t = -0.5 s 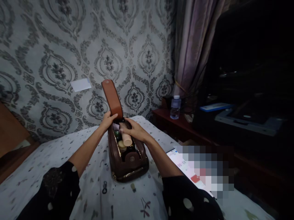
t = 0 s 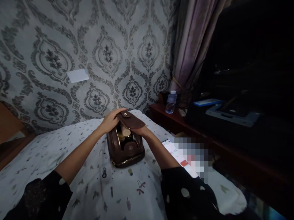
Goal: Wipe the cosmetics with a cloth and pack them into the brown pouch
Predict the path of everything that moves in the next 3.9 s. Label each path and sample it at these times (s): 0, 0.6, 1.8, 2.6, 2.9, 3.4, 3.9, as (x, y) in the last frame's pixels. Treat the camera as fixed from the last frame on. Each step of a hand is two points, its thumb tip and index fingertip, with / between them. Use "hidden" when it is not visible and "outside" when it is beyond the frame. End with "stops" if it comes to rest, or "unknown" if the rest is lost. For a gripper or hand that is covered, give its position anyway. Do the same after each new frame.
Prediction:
left hand: (122, 116)/(127, 109) (116, 128)/(127, 120) (118, 138)/(123, 126) (114, 113)/(113, 114) stops

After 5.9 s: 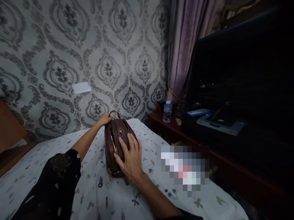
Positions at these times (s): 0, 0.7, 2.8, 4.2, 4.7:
left hand: (114, 117)/(112, 115) (111, 117)/(108, 115) (113, 118)/(111, 120) (110, 121)/(109, 122) (124, 120)/(122, 121)

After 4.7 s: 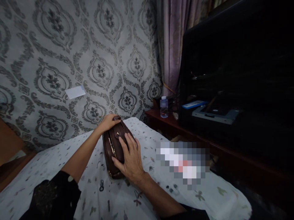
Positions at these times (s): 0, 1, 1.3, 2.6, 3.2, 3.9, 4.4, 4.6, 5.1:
left hand: (120, 120)/(118, 122) (121, 120)/(119, 124) (110, 123)/(108, 123) (119, 125)/(119, 123) (121, 122)/(118, 126) (116, 127)/(114, 127) (109, 130)/(105, 134) (110, 132)/(104, 137) (125, 128)/(124, 129)
right hand: (114, 156)/(118, 139) (113, 156)/(116, 140) (113, 156)/(116, 140) (115, 155)/(121, 139) (115, 155)/(119, 142) (116, 154)/(119, 141) (116, 155)/(119, 142) (116, 155)/(119, 141) (127, 145)/(134, 136)

